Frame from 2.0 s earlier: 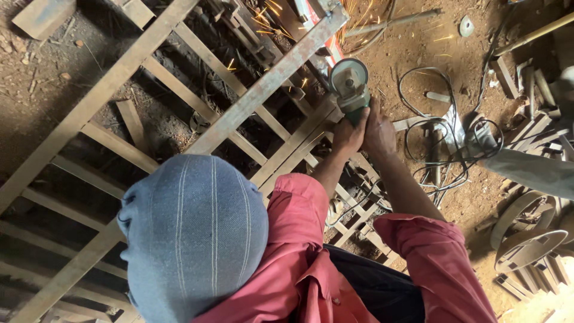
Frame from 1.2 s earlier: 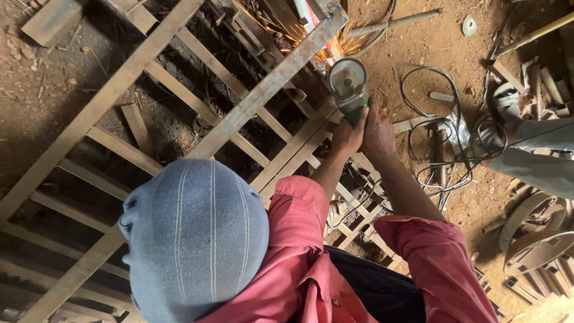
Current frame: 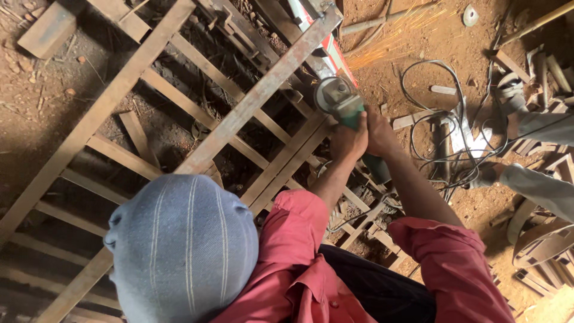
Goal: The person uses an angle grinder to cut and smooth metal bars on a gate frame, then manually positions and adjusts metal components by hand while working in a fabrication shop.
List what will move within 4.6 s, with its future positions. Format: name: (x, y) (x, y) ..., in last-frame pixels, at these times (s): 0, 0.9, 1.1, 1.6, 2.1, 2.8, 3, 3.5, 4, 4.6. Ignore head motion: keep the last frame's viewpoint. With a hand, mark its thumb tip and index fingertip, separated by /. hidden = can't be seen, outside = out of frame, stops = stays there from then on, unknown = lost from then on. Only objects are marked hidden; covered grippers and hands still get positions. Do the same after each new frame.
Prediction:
green angle grinder: (348, 109) (352, 98) (352, 97) (350, 100) (370, 90) (354, 92) (354, 90) (354, 92) (427, 115) outside
left hand: (365, 114)/(345, 130) (366, 109)/(359, 115) (366, 108)/(354, 115) (364, 109)/(348, 114) (383, 105)/(369, 111) (365, 104)/(359, 109) (366, 100)/(360, 110) (363, 104)/(360, 106) (427, 180)/(403, 144) outside
right hand: (354, 128)/(365, 105) (355, 124)/(375, 99) (356, 118)/(373, 95) (355, 119)/(371, 96) (375, 112)/(392, 93) (365, 114)/(375, 91) (364, 114)/(375, 89) (366, 112)/(375, 88) (429, 123)/(430, 111) outside

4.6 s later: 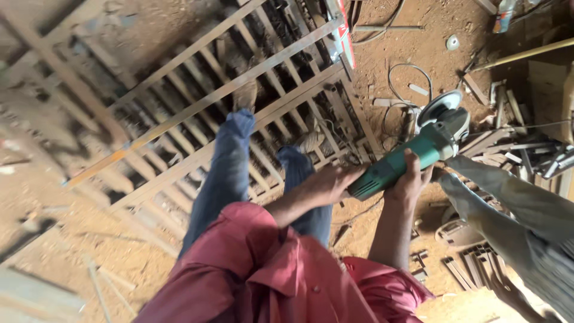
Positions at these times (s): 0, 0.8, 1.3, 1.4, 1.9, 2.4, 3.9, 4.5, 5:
green angle grinder: (417, 151) (442, 176) (306, 210) (272, 218) outside outside outside (93, 213) (125, 189)
grinder power cord: (359, 214) (357, 257) (280, 300) (255, 303) outside outside outside (122, 263) (152, 208)
left hand: (354, 193)/(371, 162) outside (243, 320)/(238, 317) (258, 320)/(258, 317) outside outside outside (134, 224)/(147, 215) (134, 196)/(141, 185)
right hand: (407, 155)/(423, 141) (445, 180)/(430, 159) (301, 227)/(298, 191) (255, 240)/(253, 182) outside outside outside (95, 237)/(85, 223) (134, 195)/(119, 184)

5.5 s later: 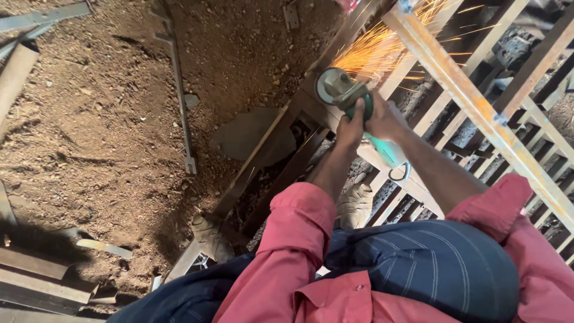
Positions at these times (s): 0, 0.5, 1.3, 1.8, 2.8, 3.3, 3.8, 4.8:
green angle grinder: (355, 103) (357, 102) (358, 93) (355, 91) (350, 97) (357, 108) (353, 93) (352, 85)
grinder power cord: (399, 175) (397, 177) (395, 171) (394, 172) (401, 172) (440, 168) (394, 169) (395, 161)
left hand: (361, 101)/(359, 118) (362, 102)/(361, 117) (361, 93)/(361, 102) (359, 93)/(361, 98) (354, 95)/(358, 116) (362, 107)/(363, 121) (355, 102)/(361, 102) (353, 88)/(360, 98)
right hand: (362, 122)/(367, 93) (365, 120)/(372, 91) (365, 112)/(375, 84) (361, 110)/(371, 83) (356, 111)/(363, 94) (363, 125)/(370, 103) (359, 117)/(370, 85) (358, 105)/(367, 80)

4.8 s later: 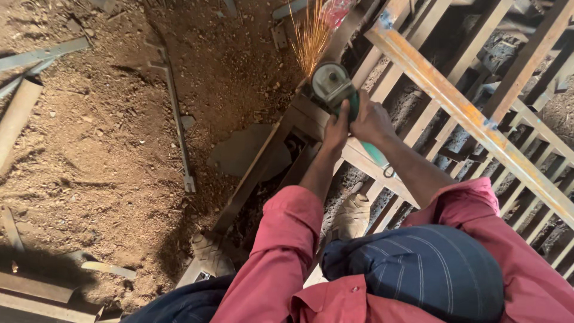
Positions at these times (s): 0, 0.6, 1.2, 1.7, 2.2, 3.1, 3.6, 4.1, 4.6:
green angle grinder: (343, 100) (337, 110) (339, 112) (340, 111) (338, 111) (343, 107) (339, 116) (338, 108) (339, 115)
grinder power cord: (389, 172) (393, 181) (394, 184) (393, 188) (387, 187) (387, 182) (391, 190) (391, 187) (382, 189)
left hand: (344, 104)/(353, 112) (337, 108)/(348, 121) (341, 111)/(351, 124) (342, 106)/(350, 124) (342, 110)/(349, 125) (350, 109)/(344, 118) (348, 113)/(335, 131) (341, 105)/(341, 123) (345, 116)/(338, 124)
right hand: (349, 119)/(357, 96) (346, 124)/(353, 107) (347, 129)/(353, 110) (344, 128)/(352, 107) (347, 130)/(353, 107) (348, 124)/(359, 102) (348, 129)/(352, 113) (347, 123)/(352, 110) (347, 125)/(356, 112)

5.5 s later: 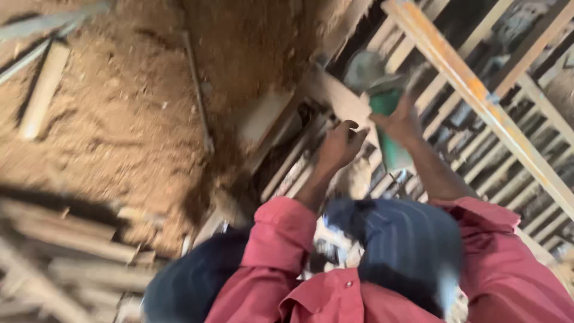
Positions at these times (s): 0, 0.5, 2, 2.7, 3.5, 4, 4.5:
green angle grinder: (384, 100) outside hidden hidden outside hidden outside
left hand: (368, 130)/(356, 124) outside/(524, 280) unknown
right hand: (374, 114)/(394, 96) outside outside outside outside outside outside

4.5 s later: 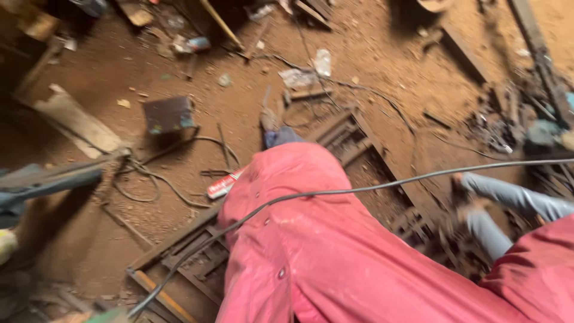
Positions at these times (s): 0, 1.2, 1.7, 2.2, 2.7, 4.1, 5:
green angle grinder: (100, 317) outside outside outside outside hidden hidden
grinder power cord: (386, 186) (270, 17) (262, 11) outside (307, 85) stops
small square metal stool: (169, 117) hidden hidden hidden hidden (169, 143) (168, 181)
left hand: (97, 283)/(63, 282) outside outside outside outside (345, 111)/(348, 111) (189, 198)/(200, 200)
right hand: (420, 145)/(418, 145) (286, 9)/(292, 14) (270, 23)/(277, 31) outside (244, 14)/(257, 15) (172, 148)/(170, 152) (115, 247)/(116, 251)

